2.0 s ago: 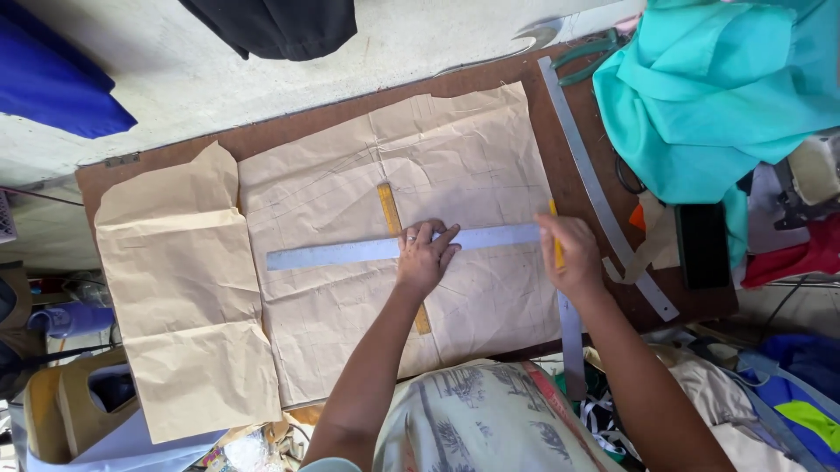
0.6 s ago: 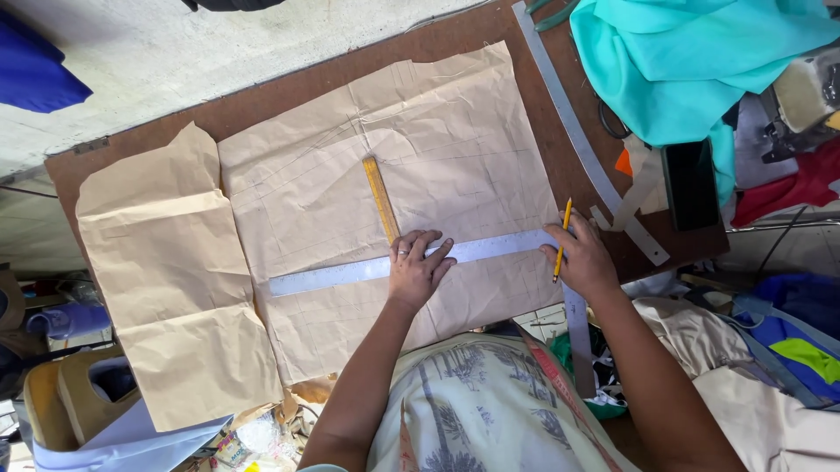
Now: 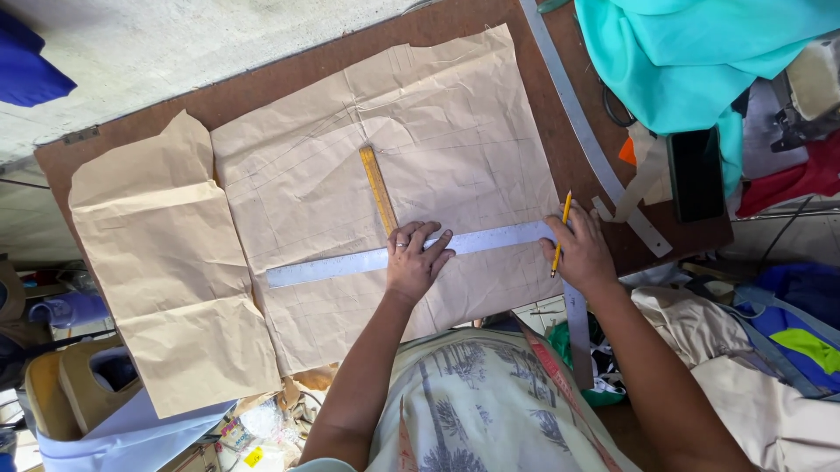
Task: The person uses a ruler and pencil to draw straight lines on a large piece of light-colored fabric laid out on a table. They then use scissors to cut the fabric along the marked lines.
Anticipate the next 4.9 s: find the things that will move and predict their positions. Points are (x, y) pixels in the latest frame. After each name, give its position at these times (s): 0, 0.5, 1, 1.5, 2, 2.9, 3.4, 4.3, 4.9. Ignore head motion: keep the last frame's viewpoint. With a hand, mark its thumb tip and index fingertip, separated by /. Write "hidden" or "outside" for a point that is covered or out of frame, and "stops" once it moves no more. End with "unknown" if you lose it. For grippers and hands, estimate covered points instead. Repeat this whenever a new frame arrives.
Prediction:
metal L-square ruler: (475, 241) (473, 240) (474, 238) (442, 198) (322, 37) (336, 18) stops
wooden ruler: (390, 220) (390, 220) (390, 220) (390, 220) (390, 220) (368, 193) (439, 258) (523, 241) (552, 249)
yellow pencil: (560, 233) (502, 272) (540, 265) (622, 304) (629, 318) (522, 291) (540, 294) (572, 234) (568, 236)
left hand: (455, 251)/(451, 235) (456, 251)/(451, 233) (454, 250)/(451, 233) (409, 212)/(416, 193) (283, 65)/(297, 54) (395, 237)/(377, 216) (431, 262)/(445, 242) (476, 233)/(484, 232) (526, 279)/(505, 210)
right hand: (540, 240)/(545, 218) (487, 268)/(484, 259) (527, 254)/(521, 249) (610, 298)/(595, 302) (623, 312)/(603, 310) (505, 293)/(496, 276) (520, 297)/(520, 277) (557, 221)/(554, 212) (555, 225)/(553, 215)

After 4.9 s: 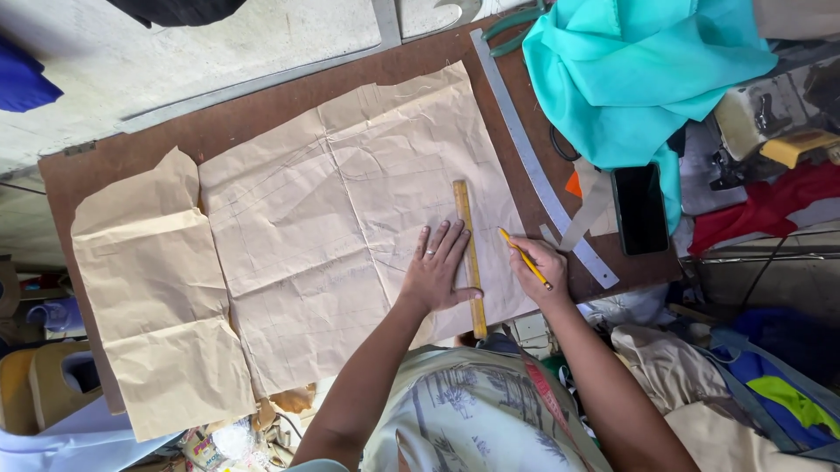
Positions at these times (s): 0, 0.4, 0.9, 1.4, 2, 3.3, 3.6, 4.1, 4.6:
wooden ruler: (471, 260) (490, 259) (485, 258) (494, 267) (493, 266) (484, 209) (484, 205) (486, 207) (549, 194)
yellow pencil: (525, 258) (517, 264) (522, 260) (524, 259) (526, 312) (533, 249) (533, 248) (522, 246) (495, 195)
left hand: (486, 299)/(467, 234) (504, 302)/(487, 230) (498, 294)/(476, 231) (500, 306)/(492, 239) (499, 304)/(493, 238) (496, 250)/(474, 184) (497, 249)/(475, 183) (497, 247)/(476, 182) (464, 217)/(449, 177)
right hand: (513, 247)/(510, 238) (505, 252)/(503, 245) (510, 252)/(504, 243) (513, 249)/(506, 243) (513, 306)/(510, 302) (518, 245)/(514, 239) (520, 245)/(515, 239) (510, 241)/(506, 234) (483, 200)/(478, 192)

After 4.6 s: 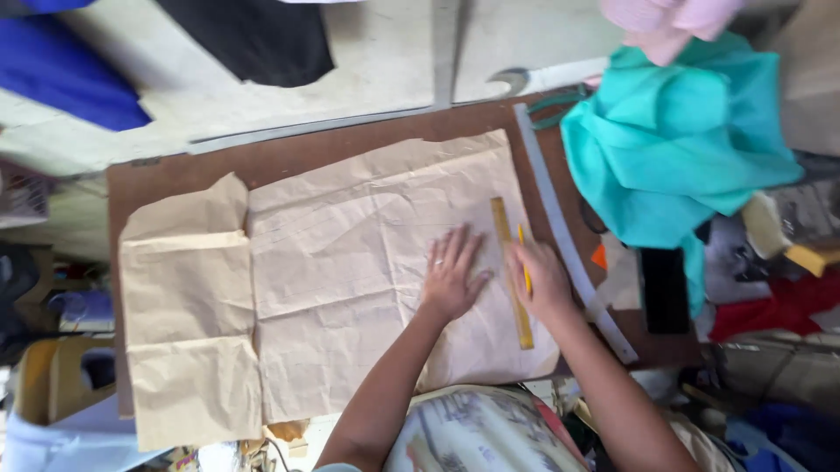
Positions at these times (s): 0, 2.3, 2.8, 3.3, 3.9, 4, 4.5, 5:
yellow pencil: (525, 260) hidden hidden (584, 238) stops
black scissors: hidden hidden hidden hidden (531, 431) (526, 436) (515, 407) (513, 404)

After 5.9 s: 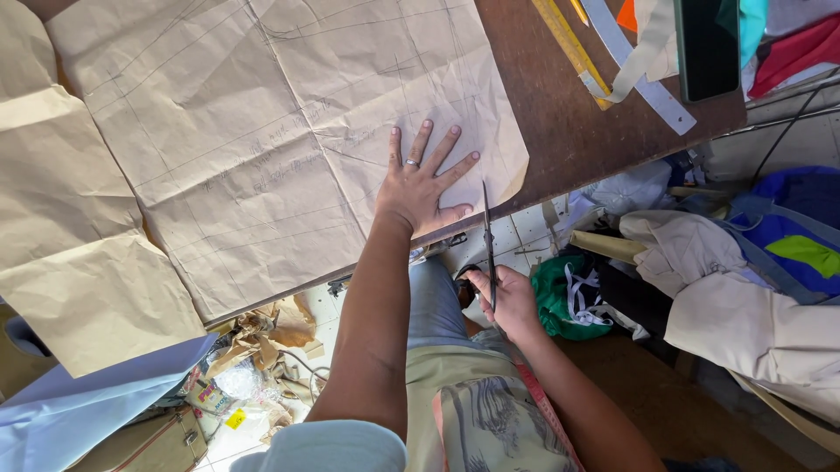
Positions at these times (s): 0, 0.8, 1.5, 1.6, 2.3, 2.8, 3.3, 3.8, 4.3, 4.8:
large brown pattern paper: hidden (212, 127) (205, 120) (205, 120) (180, 109) (182, 104) (170, 111) (177, 75) (214, 96) (213, 97)
black scissors: (490, 249) (488, 231) (487, 210) (487, 211) (485, 190) (487, 176) (488, 175) (506, 202) (491, 184) (484, 176)
right hand: (470, 274)/(479, 288) (469, 255)/(476, 273) (468, 235)/(475, 255) (469, 236)/(476, 255) (465, 209)/(474, 234) (465, 195)/(476, 220) (466, 192)/(477, 218) (505, 217)/(516, 245) (479, 207)/(492, 232) (472, 201)/(483, 222)

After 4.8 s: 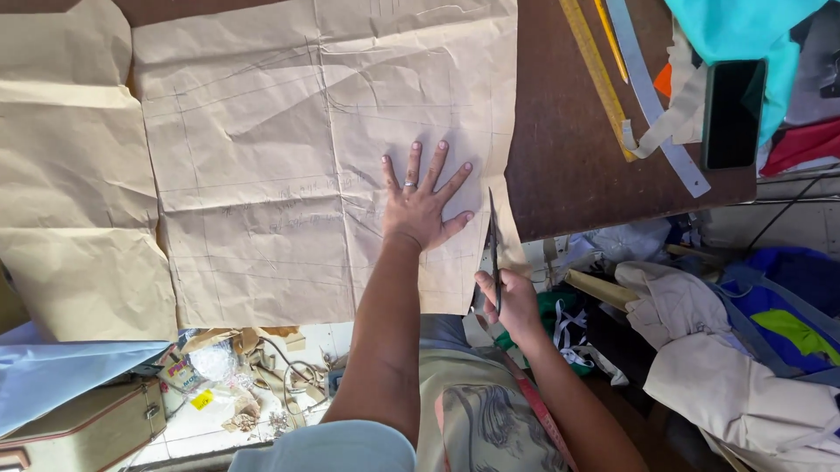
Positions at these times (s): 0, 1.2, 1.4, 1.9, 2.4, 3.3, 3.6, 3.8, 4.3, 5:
black scissors: (495, 253) (492, 250) (492, 248) (491, 248) (488, 239) (487, 222) (487, 217) (487, 217) (488, 204) (489, 194)
left hand: (472, 214)/(471, 166) (479, 211)/(487, 160) (479, 212)/(487, 161) (479, 212)/(487, 160) (479, 212)/(487, 160) (477, 209)/(483, 155) unknown
right hand: (477, 275)/(483, 297) (477, 276)/(479, 293) (476, 276)/(478, 292) (474, 275)/(476, 292) (466, 263)/(476, 283) (463, 243)/(474, 269) (462, 238)/(472, 266) (463, 239)/(472, 265) (464, 225)/(474, 251) (465, 211)/(475, 242)

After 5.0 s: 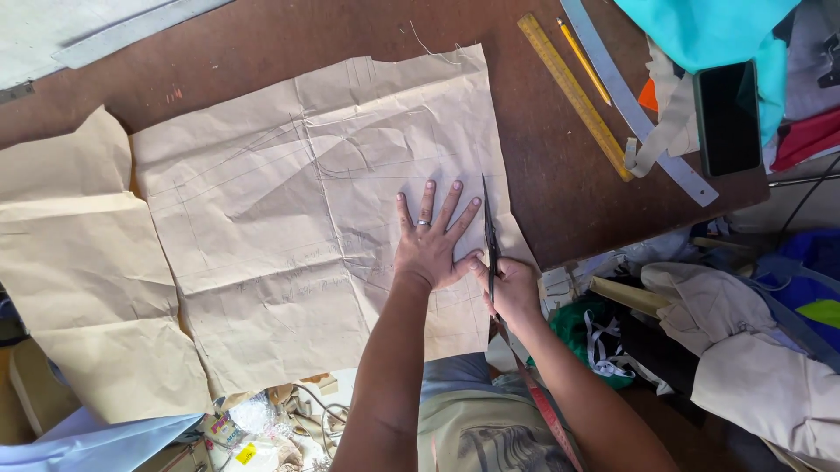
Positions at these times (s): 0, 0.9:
black scissors: (491, 240) (488, 220)
right hand: (470, 260)/(484, 289) (467, 237)/(477, 264)

